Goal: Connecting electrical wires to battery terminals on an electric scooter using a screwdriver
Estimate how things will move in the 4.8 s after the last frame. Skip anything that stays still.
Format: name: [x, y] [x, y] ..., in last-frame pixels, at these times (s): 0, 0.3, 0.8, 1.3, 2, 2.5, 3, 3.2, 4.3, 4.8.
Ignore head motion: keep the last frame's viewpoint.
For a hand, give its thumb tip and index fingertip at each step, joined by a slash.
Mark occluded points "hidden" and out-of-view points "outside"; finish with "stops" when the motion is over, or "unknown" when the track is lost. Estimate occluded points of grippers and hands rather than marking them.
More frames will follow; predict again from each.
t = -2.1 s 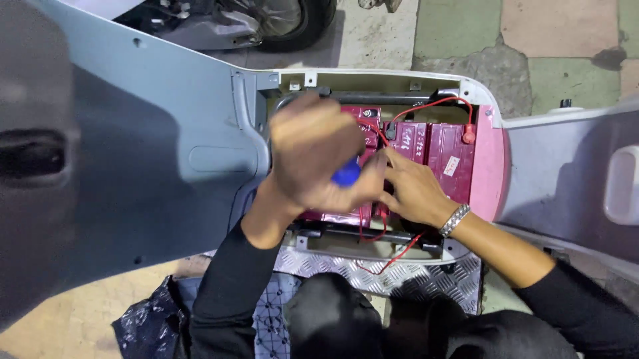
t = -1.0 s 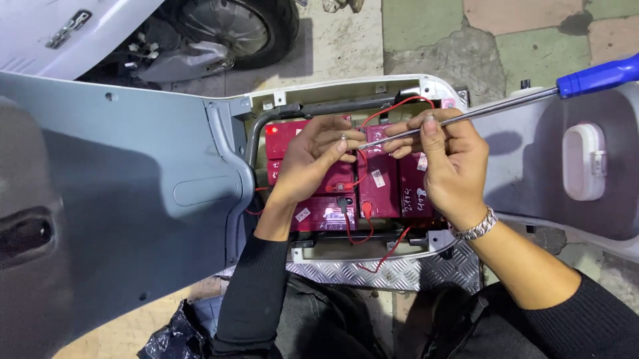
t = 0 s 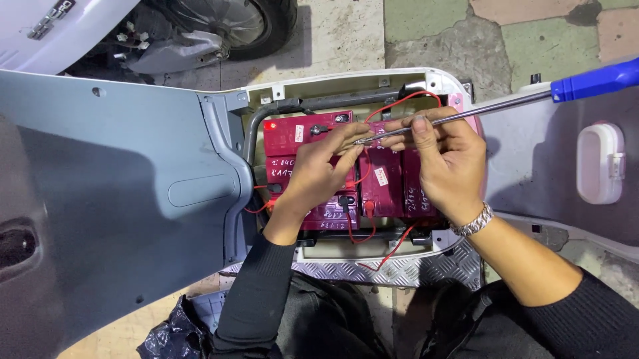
blue-handled screwdriver: [535, 97] [527, 89] [530, 92] [533, 93] [531, 94] [519, 104] [495, 113] [476, 114] [411, 100] [361, 85]
short red jumper wire with black cap: [368, 163] [368, 163] [364, 156] [366, 155] [362, 153] [361, 156] [356, 158] [355, 158] [357, 158] [365, 176]
small silver terminal screw: [358, 143] [356, 143] [357, 142] [358, 143] [358, 141] [355, 140] [349, 143] [342, 140] [331, 124] hidden
left hand: [360, 147]/[368, 123] [358, 152]/[366, 121] [318, 139]/[315, 125] [306, 130]/[312, 119] [328, 113]/[324, 106] [330, 127]/[335, 115] [329, 130]/[335, 119] [332, 131]/[337, 120] stops
right hand: [420, 117]/[408, 123] [419, 112]/[404, 120] [421, 112]/[407, 118] [421, 114]/[407, 119] [420, 114]/[408, 120] [411, 118]/[402, 124] [396, 125]/[390, 131] [387, 124]/[384, 130] [348, 112]/[350, 116] [337, 111]/[341, 113]

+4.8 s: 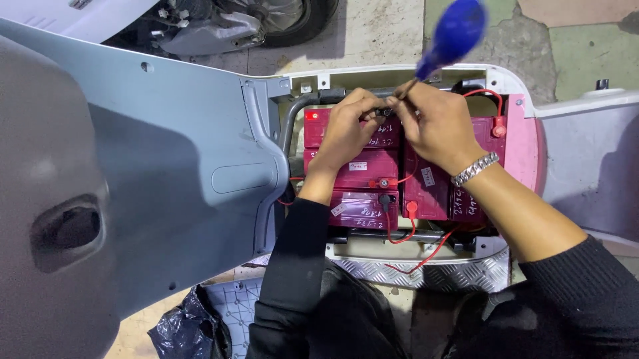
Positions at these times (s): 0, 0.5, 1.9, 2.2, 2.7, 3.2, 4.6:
blue-handled screwdriver: [423, 72] [359, 59] [371, 60] [372, 50] [366, 52] [386, 59] [379, 63]
short red jumper wire with black cap: [413, 170] hidden hidden hidden hidden [410, 150] [411, 147]
left hand: [381, 119]/[388, 104] [387, 110]/[382, 109] [374, 101]/[369, 100] [377, 100]/[368, 98] [379, 105]/[379, 109] [387, 99]/[386, 100] [399, 107]/[391, 101]
right hand: [393, 99]/[397, 101] [380, 100]/[386, 102] [380, 87]/[388, 76] [380, 83]/[375, 55] [379, 86]/[379, 67] [382, 87]/[385, 77] [380, 88]/[378, 86]

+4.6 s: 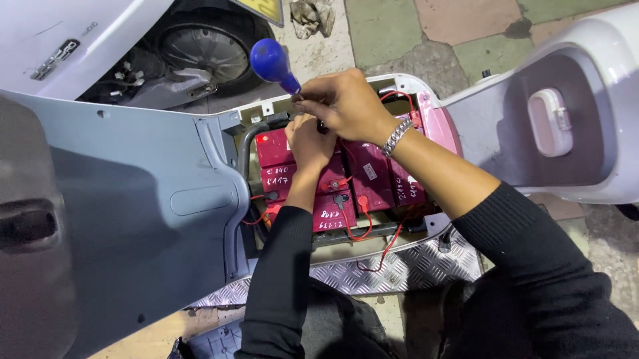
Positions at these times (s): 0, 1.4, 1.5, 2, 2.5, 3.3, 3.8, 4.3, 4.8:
blue-handled screwdriver: [292, 87] [292, 71] [299, 77] [283, 83] [268, 60] [382, 44] [396, 37] [403, 35] [462, 97]
left hand: [333, 125]/[327, 121] [323, 114]/[322, 122] [327, 116]/[324, 123] [331, 131]/[321, 136] [332, 130]/[315, 138] [326, 130]/[320, 124] [323, 137]/[324, 126] [326, 147]/[322, 127] [340, 146]/[327, 141]
right hand: [297, 106]/[296, 104] [266, 92]/[251, 38] [234, 65]/[253, 72] [215, 78]/[261, 105] [222, 33]/[265, 77] [330, 30]/[371, 68] [342, 34]/[387, 67] [347, 32]/[389, 64] [400, 101]/[447, 133]

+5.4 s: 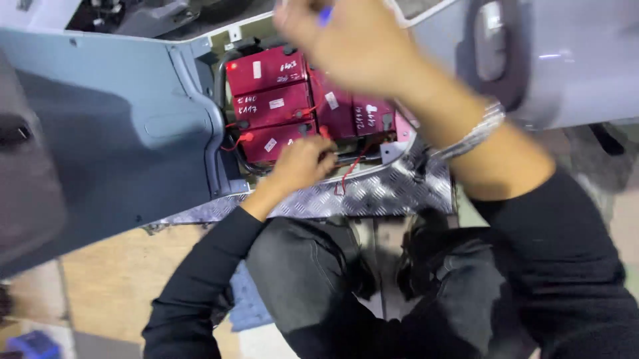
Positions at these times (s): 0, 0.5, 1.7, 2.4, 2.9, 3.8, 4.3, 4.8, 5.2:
blue-handled screwdriver: [326, 17] outside hidden hidden outside outside outside hidden hidden
left hand: [335, 157]/[334, 148] [451, 243]/[450, 219] unknown
right hand: [278, 18]/[321, 50] outside/[629, 280] unknown

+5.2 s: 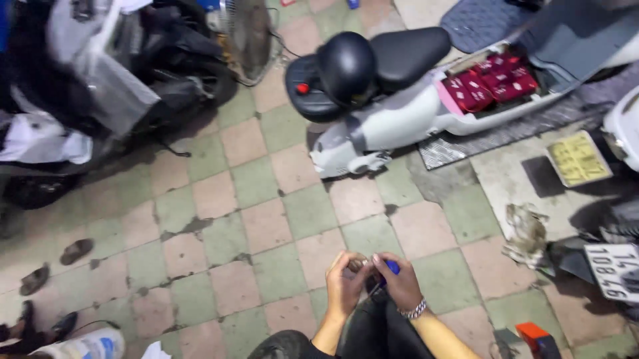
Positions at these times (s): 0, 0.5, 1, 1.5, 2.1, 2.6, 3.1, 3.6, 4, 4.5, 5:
blue-handled screwdriver: [387, 273] [244, 147] [210, 20] outside outside outside [463, 49] [459, 61] [491, 73] [482, 85] [482, 90]
long red wire with red cap: hidden hidden hidden hidden hidden hidden hidden [477, 52] [486, 62] [482, 73] [484, 74]
left hand: [371, 264]/[366, 266] [216, 139]/[216, 140] outside outside outside outside [435, 65]/[434, 67] [500, 34]/[498, 41] [528, 47]/[528, 51] [534, 81]/[533, 84] [527, 77]/[531, 81]
right hand: [375, 260]/[372, 268] [225, 143]/[232, 152] [197, 16]/[199, 19] outside outside outside [475, 52]/[474, 57] [491, 53]/[492, 61] [523, 60]/[522, 67] [518, 83]/[507, 81] [506, 85]/[506, 85]

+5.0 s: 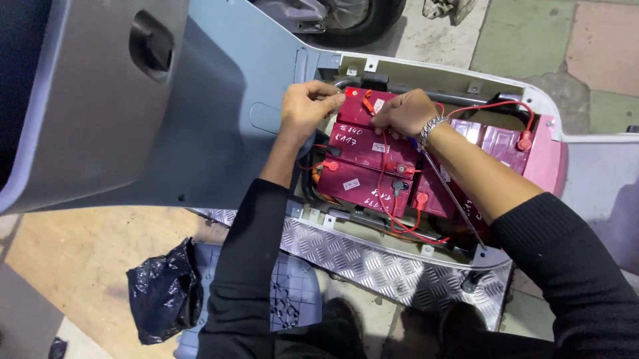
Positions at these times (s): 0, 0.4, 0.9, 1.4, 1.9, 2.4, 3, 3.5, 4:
blue-handled screwdriver: [421, 150] [421, 152] [420, 153] [421, 155] [421, 156] [422, 156] [423, 157] [423, 157] [414, 49]
long red wire with red cap: [380, 184] [382, 184] [383, 184] [383, 185] [383, 184] [384, 183] [367, 174] [367, 174] [371, 177]
left hand: [342, 97]/[340, 89] [359, 106]/[360, 96] [375, 99]/[373, 89] [365, 97]/[369, 83] [369, 97]/[368, 94] [370, 103]/[367, 100] [346, 89]/[345, 84] [352, 92]/[349, 84] [352, 89]/[353, 88]
right hand: [377, 121]/[375, 122] [375, 126]/[376, 126] [374, 131]/[378, 128] [373, 130]/[379, 127] [374, 131]/[379, 129] [374, 132]/[379, 129] [374, 123]/[375, 125] [377, 119]/[377, 123] outside/[434, 22]

